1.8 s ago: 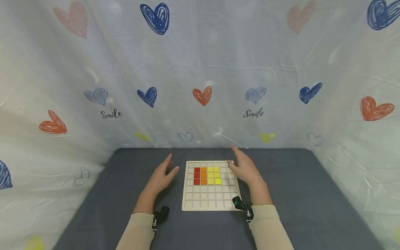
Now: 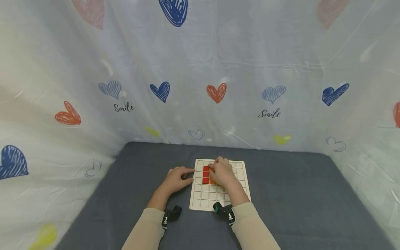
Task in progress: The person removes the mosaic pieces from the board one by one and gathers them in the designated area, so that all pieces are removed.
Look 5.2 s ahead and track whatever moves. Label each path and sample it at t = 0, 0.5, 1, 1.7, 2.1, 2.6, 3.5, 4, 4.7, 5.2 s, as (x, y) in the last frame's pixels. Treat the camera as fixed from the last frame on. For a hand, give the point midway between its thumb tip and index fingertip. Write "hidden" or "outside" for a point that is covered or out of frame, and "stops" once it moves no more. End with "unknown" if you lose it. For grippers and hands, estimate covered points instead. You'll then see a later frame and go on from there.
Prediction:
red square tile: (206, 168) (206, 167) (212, 161) (231, 155) (240, 156) (251, 162) (252, 171) stops
right hand: (207, 168) (206, 167) (212, 161) (232, 155) (243, 157) (253, 162) (254, 171) (248, 163) (226, 161) (216, 167)

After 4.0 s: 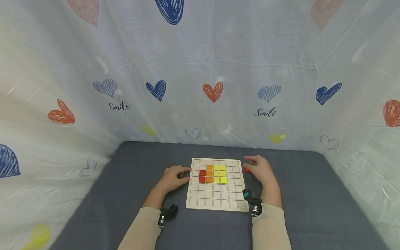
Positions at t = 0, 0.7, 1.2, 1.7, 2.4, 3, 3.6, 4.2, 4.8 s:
orange square tile: (209, 167) (209, 167) (209, 167) (209, 167) (209, 166) (212, 161) (227, 153) (247, 154) (257, 165)
right hand: (244, 162) (222, 159) (212, 165) (209, 168) (209, 166) (212, 162) (228, 154) (249, 155) (260, 165)

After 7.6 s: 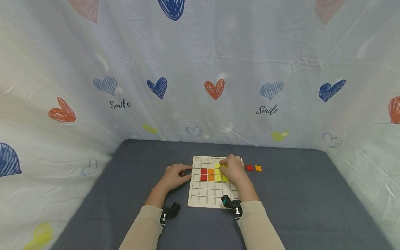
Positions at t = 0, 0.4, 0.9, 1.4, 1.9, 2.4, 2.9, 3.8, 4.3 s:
yellow square tile: (217, 165) (217, 165) (220, 164) (227, 160) (243, 155) (259, 156) (269, 163) (268, 169) (268, 169)
right hand: (217, 165) (217, 165) (220, 165) (228, 161) (245, 156) (260, 156) (270, 164) (270, 166) (257, 157)

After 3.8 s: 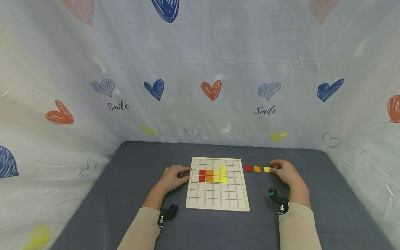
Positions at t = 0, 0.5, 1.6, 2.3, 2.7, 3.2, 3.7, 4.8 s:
yellow square tile: (223, 167) (223, 167) (223, 167) (223, 167) (225, 160) (240, 155) (255, 153) (278, 170)
right hand: (269, 167) (255, 158) (223, 168) (223, 166) (226, 161) (242, 155) (257, 153) (282, 169)

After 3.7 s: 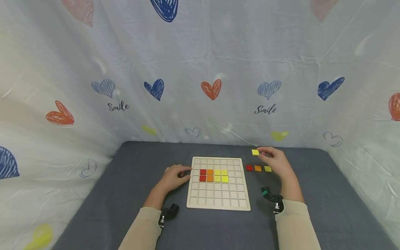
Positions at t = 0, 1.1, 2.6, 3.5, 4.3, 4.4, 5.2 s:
yellow square tile: (255, 152) (278, 169) hidden (278, 169) stops
right hand: (257, 153) (283, 168) (252, 150) (225, 159) (206, 173) (204, 173) (203, 171)

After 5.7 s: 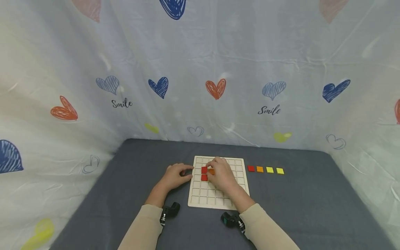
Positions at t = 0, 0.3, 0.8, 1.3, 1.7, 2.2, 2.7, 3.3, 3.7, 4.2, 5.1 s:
red square tile: (204, 170) (209, 167) (228, 159) (243, 160) (253, 168) (252, 175) stops
right hand: (205, 170) (210, 168) (230, 160) (244, 160) (254, 169) (254, 176) (254, 170) (239, 161) (223, 161) (211, 171) (211, 171)

